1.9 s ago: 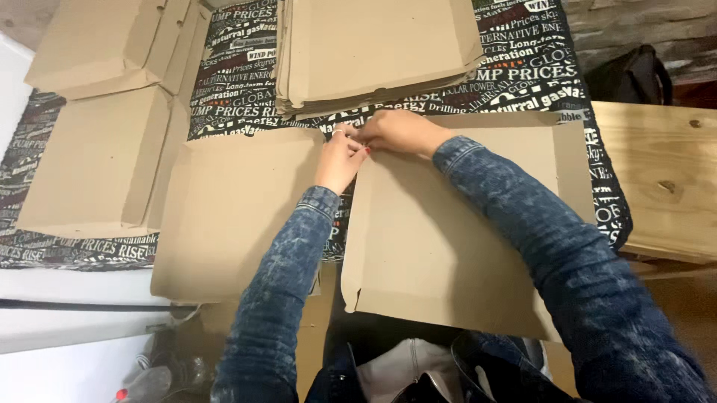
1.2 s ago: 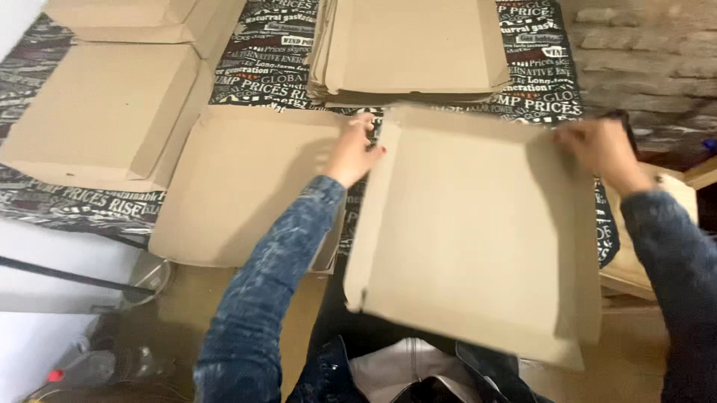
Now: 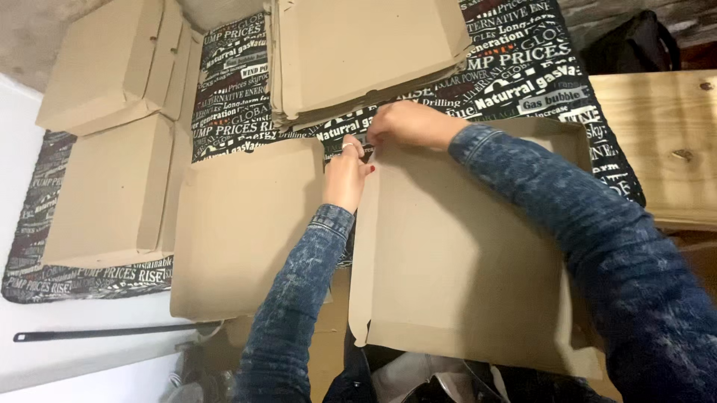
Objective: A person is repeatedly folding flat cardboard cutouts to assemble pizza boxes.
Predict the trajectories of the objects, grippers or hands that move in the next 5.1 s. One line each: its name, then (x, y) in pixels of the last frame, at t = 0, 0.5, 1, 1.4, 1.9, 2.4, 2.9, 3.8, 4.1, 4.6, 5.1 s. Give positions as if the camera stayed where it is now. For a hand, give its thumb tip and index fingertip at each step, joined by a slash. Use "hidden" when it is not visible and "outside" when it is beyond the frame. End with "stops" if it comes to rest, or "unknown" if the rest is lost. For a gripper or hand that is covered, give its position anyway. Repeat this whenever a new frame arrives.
brown cardboard pizza box lid: (470, 246) (465, 246) (460, 235) (488, 213) (495, 232) (484, 236) (485, 238) (472, 254) (466, 247) (447, 187) (453, 231)
left hand: (372, 166)/(361, 158) (365, 164)/(358, 155) (347, 167)/(336, 150) (295, 162)/(274, 143) (364, 170)/(372, 170) (368, 199)/(354, 189) (365, 191)/(364, 190) (350, 180)/(348, 170) (359, 175)/(345, 168) (342, 161)/(340, 151) (366, 159)/(365, 146)
right hand: (375, 141)/(370, 141) (370, 158)/(374, 155) (370, 159)/(362, 153) (475, 79)/(485, 83) (520, 119)/(522, 120) (371, 156)/(362, 152) (372, 161)/(366, 163) (368, 169)/(367, 171) (372, 162)/(371, 160) (539, 82)/(535, 99) (494, 124)/(496, 115)

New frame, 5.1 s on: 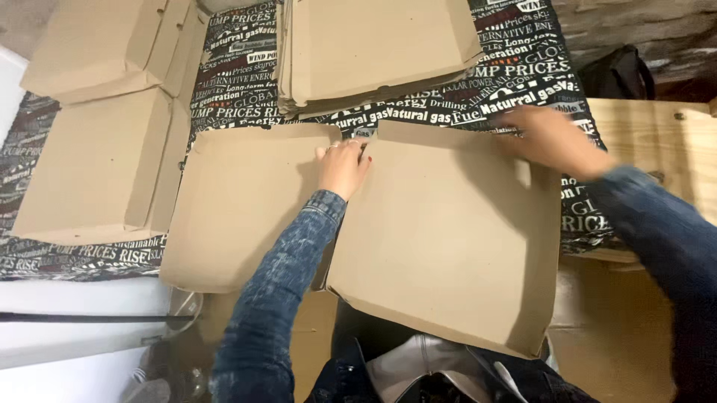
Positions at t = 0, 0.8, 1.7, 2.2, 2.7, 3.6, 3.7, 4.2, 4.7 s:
brown cardboard pizza box lid: (448, 235) (448, 240) (557, 204) (540, 126) (380, 181) (398, 190) (398, 190) (427, 215) (422, 228)
brown cardboard pizza box base: (249, 207) (249, 207) (275, 204) (352, 221) (392, 220) (417, 225) (419, 229) (444, 248) (429, 260)
left hand: (368, 159)/(368, 147) (373, 161)/(362, 150) (304, 290)/(324, 269) (333, 239)/(365, 217) (296, 178)/(297, 167) (296, 187)/(304, 182) (299, 195)/(302, 188) (332, 253)/(322, 226) (342, 307)/(326, 277)
right hand: (496, 136)/(497, 128) (428, 152)/(418, 129) (701, 298)/(667, 252) (644, 135)/(636, 117) (448, 129)/(468, 126) (450, 123)/(477, 149) (451, 123)/(482, 153) (471, 141)/(490, 135) (516, 218)/(516, 216)

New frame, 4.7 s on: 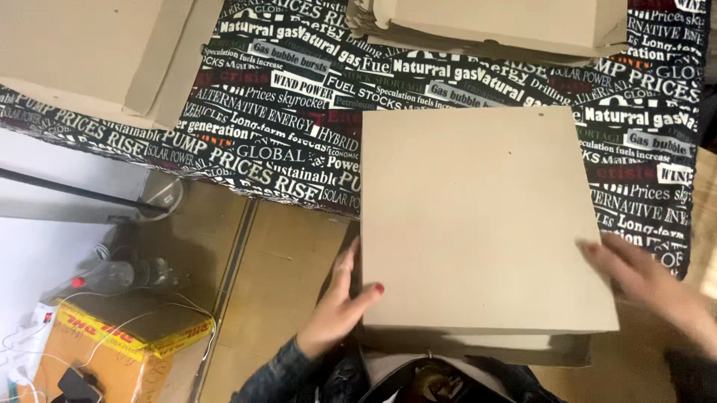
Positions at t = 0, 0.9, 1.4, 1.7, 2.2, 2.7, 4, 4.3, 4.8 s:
brown cardboard pizza box lid: (482, 222) (462, 221) (445, 179) (445, 187) (464, 181) (456, 177) (463, 176) (445, 181) (451, 168)
brown cardboard pizza box base: (477, 257) (461, 232) (446, 190) (446, 190) (466, 188) (458, 184) (455, 184) (445, 182) hidden
left hand: (378, 284)/(355, 237) (344, 277)/(336, 234) (334, 246)/(318, 197) (362, 263)/(317, 204) (367, 260)/(334, 211) (372, 258)/(324, 203) (406, 276)/(408, 263) (419, 252)/(425, 240) (409, 249)/(419, 242)
right hand: (586, 246)/(577, 239) (574, 314)/(544, 291) (552, 272)/(514, 253) (552, 275)/(518, 257) (548, 298)/(543, 284) (510, 288)/(566, 273) (529, 271)/(495, 237) (508, 287)/(470, 261) (524, 273)/(535, 255)

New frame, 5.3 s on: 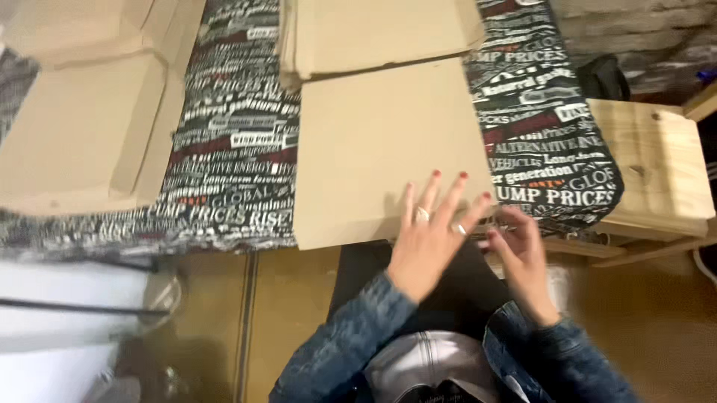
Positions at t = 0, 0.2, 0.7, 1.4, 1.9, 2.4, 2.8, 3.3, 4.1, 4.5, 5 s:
brown cardboard pizza box lid: (390, 151) (399, 146) (400, 148) (387, 152) (378, 151) (376, 153) (335, 155) (318, 164) (313, 165) (302, 156) (381, 198)
left hand: (463, 228)/(487, 207) (466, 216)/(497, 191) (466, 220)/(490, 195) (465, 209)/(480, 191) (398, 234)/(414, 226) (428, 267)/(430, 253) (388, 254)/(397, 249) (388, 256)/(386, 248) (395, 245)/(384, 227) (351, 236)/(336, 232) (340, 320)/(326, 285)
right hand: (485, 236)/(504, 206) (483, 236)/(485, 217) (476, 237)/(479, 223) (462, 227)/(465, 226) (468, 229)/(478, 227) (485, 179)/(477, 148) (458, 206)/(416, 213) (404, 216)/(384, 209) (397, 239)/(377, 230) (403, 256)/(375, 246) (471, 210)/(471, 154)

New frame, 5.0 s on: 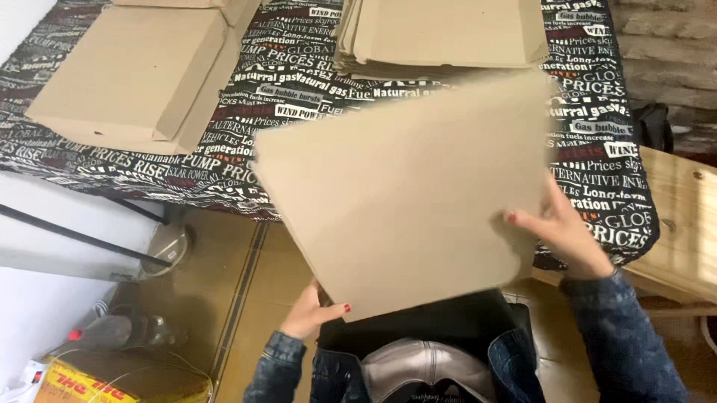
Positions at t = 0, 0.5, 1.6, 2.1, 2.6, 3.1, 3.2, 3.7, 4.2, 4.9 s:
brown cardboard pizza box lid: (412, 193) (433, 261) (464, 251) (458, 244) (440, 268) (432, 263) (440, 243) (431, 179) (470, 82) (466, 84)
left hand: (348, 302)/(338, 267) (330, 284)/(295, 237) (356, 282)/(305, 222) (370, 264)/(338, 222) (309, 281)/(290, 246) (303, 285)/(262, 205) (324, 280)/(258, 188) (338, 247)/(311, 183) (439, 76)/outside (361, 135)/(399, 1)
right hand: (504, 219)/(514, 166) (503, 293)/(511, 276) (561, 243)/(571, 211) (586, 227)/(575, 184) (562, 269)/(579, 240) (537, 273)/(548, 237) (551, 217)/(558, 211) (572, 184)/(572, 168) (562, 23)/outside (573, 59)/(577, 61)

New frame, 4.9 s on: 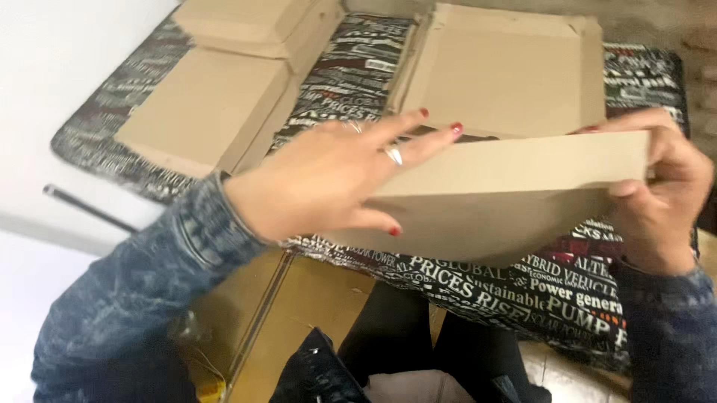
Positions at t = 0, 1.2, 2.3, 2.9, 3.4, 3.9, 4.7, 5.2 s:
brown cardboard pizza box lid: (504, 185) (439, 229) (435, 230) (468, 192) (446, 174) (431, 213) (425, 230) (422, 225)
brown cardboard pizza box base: hidden hidden hidden hidden (447, 169) (430, 207) (425, 222) (423, 219)
left hand: (392, 228)/(444, 124) (363, 155)/(354, 150) (344, 269)/(358, 239) (336, 201)/(325, 176) (354, 181)/(330, 164) (356, 239)/(348, 211) (328, 241)/(327, 218) (332, 236)/(328, 218)
right hand: (619, 189)/(626, 182) (500, 222)/(517, 196) (520, 325)/(519, 252) (595, 194)/(615, 163) (608, 132)/(603, 141) (499, 234)/(516, 218) (517, 324)/(507, 246) (505, 316)/(495, 260)

